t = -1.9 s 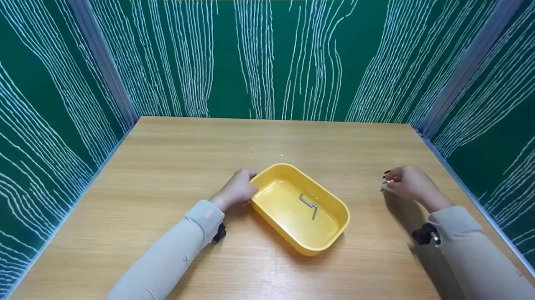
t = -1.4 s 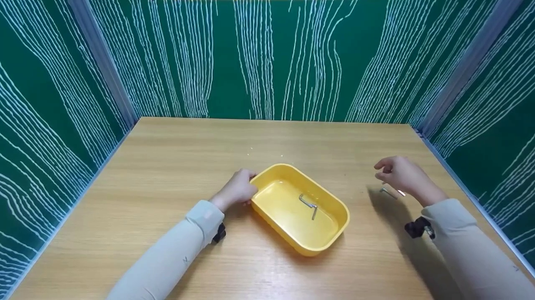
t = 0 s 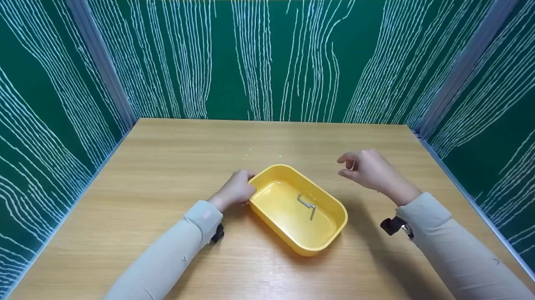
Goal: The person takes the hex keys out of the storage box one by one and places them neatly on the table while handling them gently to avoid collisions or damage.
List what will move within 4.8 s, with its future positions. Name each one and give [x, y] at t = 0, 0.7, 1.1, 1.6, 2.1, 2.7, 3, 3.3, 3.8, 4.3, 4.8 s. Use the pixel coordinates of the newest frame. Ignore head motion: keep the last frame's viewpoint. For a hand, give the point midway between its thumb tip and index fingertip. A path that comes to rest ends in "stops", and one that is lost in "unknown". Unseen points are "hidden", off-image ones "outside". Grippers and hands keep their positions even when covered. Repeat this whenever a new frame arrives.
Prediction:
silver hex key: [304, 202] [304, 202] [304, 202] [304, 202] [304, 202] [299, 205] [296, 207] [293, 208] [291, 211] stops
right hand: [349, 167] [337, 176] [330, 182] [321, 190] [311, 199] [306, 208] [300, 210] stops

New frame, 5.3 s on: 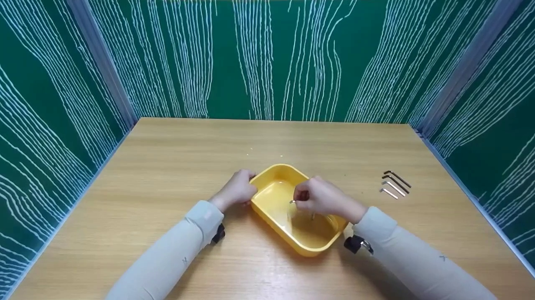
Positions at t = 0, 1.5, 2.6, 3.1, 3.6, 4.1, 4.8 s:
silver hex key: [294, 202] [327, 175] [346, 175] [357, 177] [366, 183] [373, 190] [384, 197]
right hand: [307, 202] [340, 177] [359, 176] [370, 179] [378, 183] [387, 188] [396, 196]

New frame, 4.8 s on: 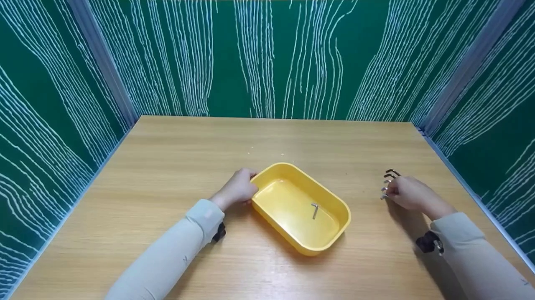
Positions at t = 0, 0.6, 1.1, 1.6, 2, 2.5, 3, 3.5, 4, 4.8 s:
small silver hex key: [315, 211] [315, 211] [315, 211] [315, 211] [315, 211] [315, 211] [315, 211] [315, 211] [315, 214] [304, 213]
right hand: [398, 196] [392, 187] [380, 179] [361, 183] [350, 189] [337, 199] [326, 208] [320, 215] [318, 219] [311, 214]

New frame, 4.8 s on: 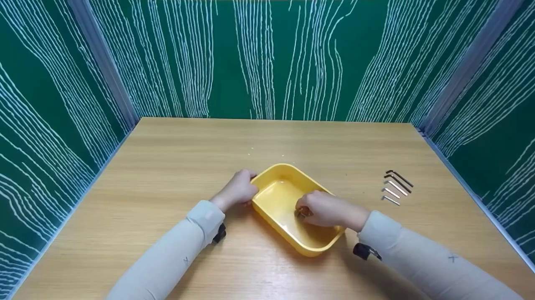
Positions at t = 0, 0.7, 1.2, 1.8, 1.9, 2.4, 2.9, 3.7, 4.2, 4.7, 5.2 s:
small silver hex key: [304, 214] [302, 217] [307, 207] [314, 194] [316, 193] [327, 187] [338, 184] [351, 187] [367, 192] [375, 198] [381, 204]

